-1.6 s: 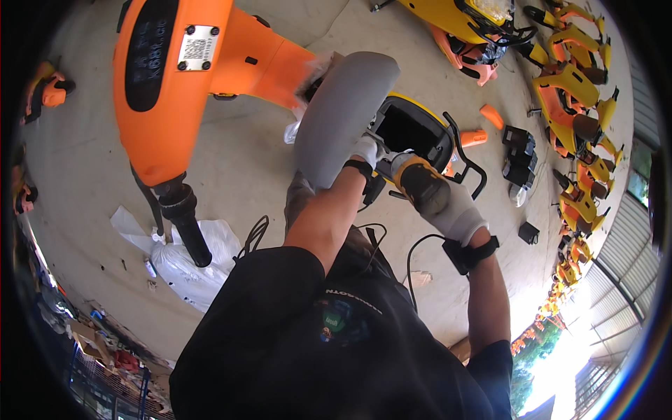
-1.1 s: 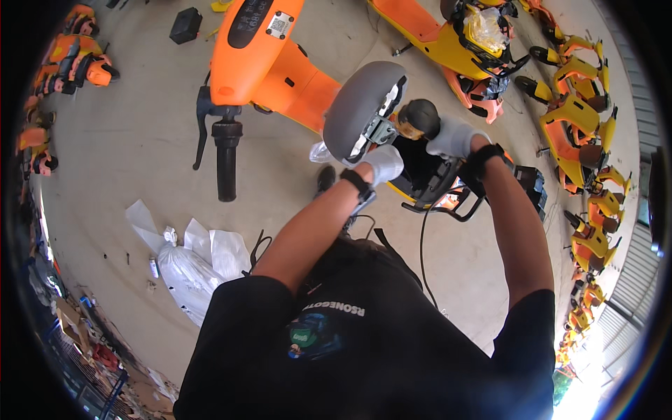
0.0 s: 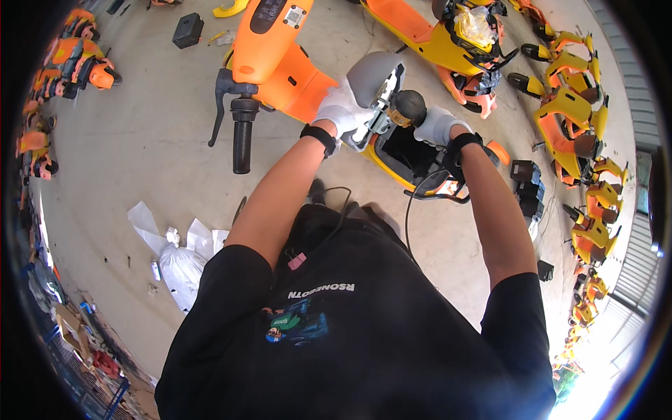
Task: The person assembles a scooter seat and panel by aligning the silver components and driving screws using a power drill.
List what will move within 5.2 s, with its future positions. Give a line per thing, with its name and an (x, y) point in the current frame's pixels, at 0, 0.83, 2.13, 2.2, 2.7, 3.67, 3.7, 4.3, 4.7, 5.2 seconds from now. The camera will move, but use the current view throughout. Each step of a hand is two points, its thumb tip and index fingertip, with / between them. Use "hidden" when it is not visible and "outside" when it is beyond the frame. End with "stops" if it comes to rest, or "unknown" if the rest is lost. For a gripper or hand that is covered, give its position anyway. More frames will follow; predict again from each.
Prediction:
yellow and black power drill: (408, 109) (412, 118) (411, 126) (410, 126) (413, 124) (421, 129) (421, 129) (414, 129) (426, 137) (433, 123)
left hand: (370, 113)/(342, 83) (380, 106)/(344, 84) (381, 104)/(344, 82) (381, 105)/(344, 82) (381, 105)/(345, 83) (390, 110)/(355, 89) (391, 109)/(356, 89) (391, 109)/(356, 91) (396, 103)/(362, 75) (391, 101)/(359, 76)
right hand: (419, 135)/(425, 137) (424, 142)/(426, 136) (426, 146)/(425, 137) (426, 145)/(425, 136) (428, 145)/(425, 136) (431, 150)/(428, 141) (431, 150)/(428, 142) (431, 148)/(426, 138) (437, 156)/(437, 147) (442, 144)/(443, 137)

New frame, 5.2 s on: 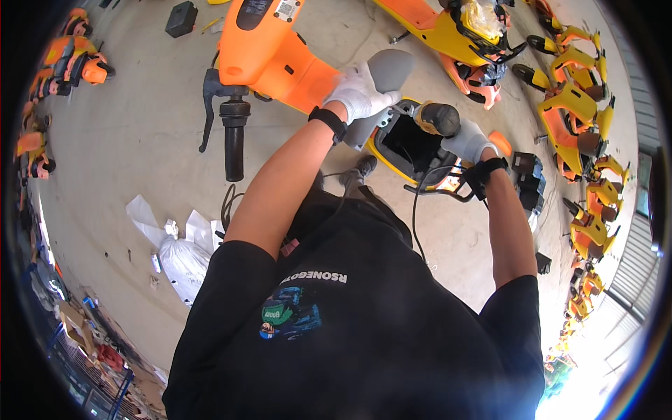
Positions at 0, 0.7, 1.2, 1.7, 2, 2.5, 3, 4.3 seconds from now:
yellow and black power drill: (438, 120) (428, 116) (426, 123) (437, 109) (432, 105) (431, 106) hidden (427, 257)
right hand: (446, 142)/(447, 134) (445, 136)/(443, 127) (445, 138)/(439, 129) (446, 131)/(446, 123) (442, 125)/(443, 117) (444, 126)/(444, 117) unknown

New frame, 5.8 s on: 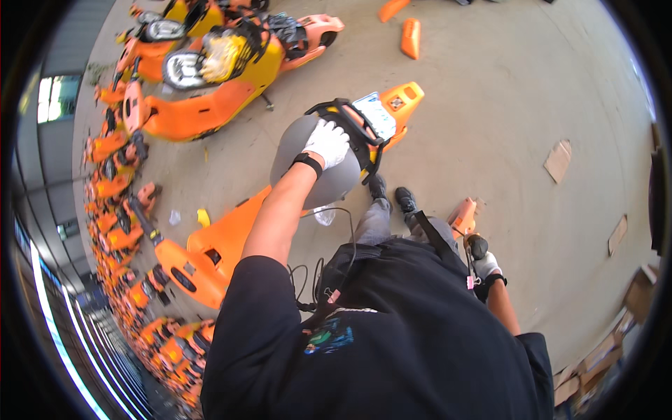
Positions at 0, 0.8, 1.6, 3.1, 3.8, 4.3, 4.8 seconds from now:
yellow and black power drill: (477, 248) (457, 293) (452, 278) (473, 259) (477, 254) (479, 258) (491, 235)
grey scooter seat: (313, 163) (326, 167) (331, 162) (343, 144) (339, 144) (339, 145) (310, 163)
left hand: (345, 145)/(341, 140) (364, 134)/(361, 132) (341, 123)/(340, 122) (341, 133)/(346, 127) (353, 145)/(353, 135) (352, 142)/(352, 133) (321, 175)/(317, 165)
right hand: (469, 264)/(472, 257) (448, 306)/(446, 309) (442, 288)/(443, 288) (461, 269)/(462, 269) (466, 266)/(468, 265) (468, 270)/(470, 269) (484, 248)/(485, 243)

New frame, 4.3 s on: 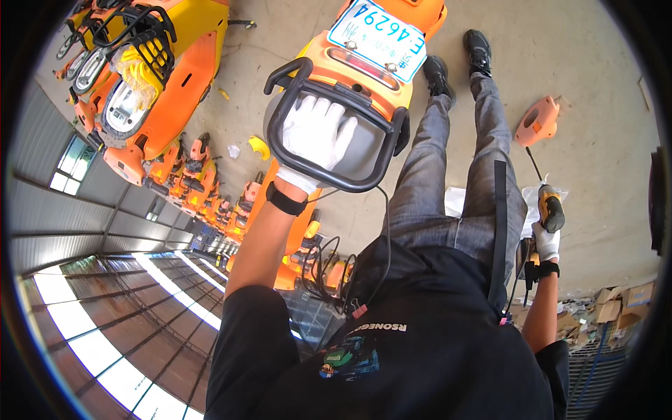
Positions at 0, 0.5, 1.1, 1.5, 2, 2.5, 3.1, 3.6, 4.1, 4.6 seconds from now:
yellow and black power drill: (550, 210) (570, 197) (518, 258) (353, 210) (317, 211) (319, 211) (295, 211) (282, 195) (287, 207) (292, 211)
grey scooter seat: (330, 141) (298, 200) (289, 212) (286, 210) (288, 214) (288, 214) (288, 214) (280, 212) stops
left hand: (350, 120)/(345, 100) (321, 201)/(310, 194) (308, 228)/(281, 237) (303, 217)/(276, 222) (335, 233)/(292, 218) (337, 232)/(287, 215) (304, 243)/(265, 235) (299, 230)/(287, 220) stops
right hand: (535, 225)/(538, 218) (555, 215)/(560, 202) (516, 271)/(507, 261) (373, 229)/(360, 205) (347, 232)/(338, 207) (350, 231)/(340, 209) (325, 230)/(314, 205) (299, 211)/(294, 191) (300, 222)/(296, 206) (303, 225)/(297, 208)

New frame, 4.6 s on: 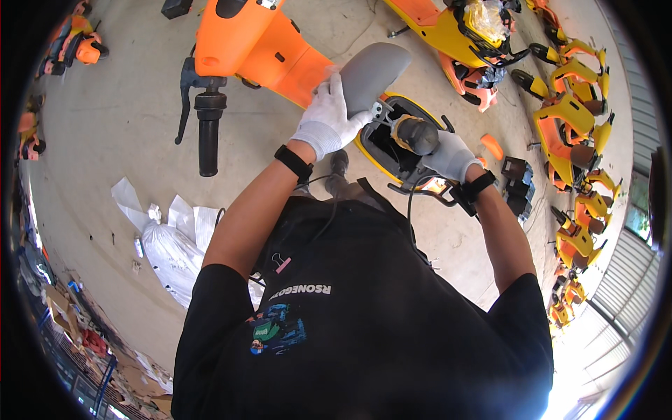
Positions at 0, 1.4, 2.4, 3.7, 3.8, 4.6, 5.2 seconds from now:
yellow and black power drill: (416, 135) (417, 125) (424, 117) (376, 294) (375, 296) (380, 301) (332, 302)
grey scooter seat: (368, 84) (367, 84) (369, 82) (355, 87) (357, 87) (391, 130) (392, 131)
left hand: (365, 115)/(332, 72) (366, 114)/(332, 72) (366, 116)/(333, 76) (326, 139)/(331, 130) (329, 139)/(333, 130) (395, 183)/(395, 178) (390, 178)/(390, 173)
right hand: (425, 158)/(421, 144) (436, 137)/(428, 126) (443, 128)/(433, 117) (363, 300)/(363, 303) (361, 300)/(361, 303) (369, 307)/(368, 308) (326, 308)/(324, 309)

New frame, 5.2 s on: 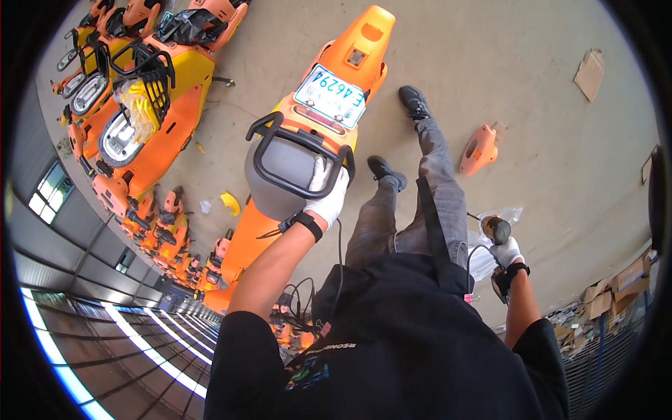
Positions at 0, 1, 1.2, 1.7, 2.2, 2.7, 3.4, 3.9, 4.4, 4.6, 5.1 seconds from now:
yellow and black power drill: (497, 230) (491, 229) (492, 226) (500, 210) (504, 154) (352, 211) (261, 212) (251, 202) (252, 213) (253, 210) (256, 214)
grey scooter seat: (291, 176) (287, 175) (288, 174) (273, 213) (261, 241) (263, 232) (250, 251) (255, 252) (255, 252) (255, 252) (251, 244)
left hand: (339, 178)/(340, 166) (340, 192)/(338, 166) (342, 183)/(340, 153) (315, 231)/(305, 217) (264, 253)/(235, 263) (261, 245)/(243, 253) (264, 259)/(247, 269) (269, 221)/(243, 218) (272, 227)/(251, 225) (264, 250)/(250, 247) (279, 254)/(262, 256)
right hand: (493, 246)/(494, 246) (487, 246)/(488, 243) (487, 244)/(488, 241) (497, 228)/(498, 227) (508, 181)/(507, 166) (368, 229)/(355, 209) (276, 221)/(272, 207) (273, 215)/(271, 200) (278, 229)/(269, 210) (279, 224)/(270, 208) (271, 223)/(266, 210)

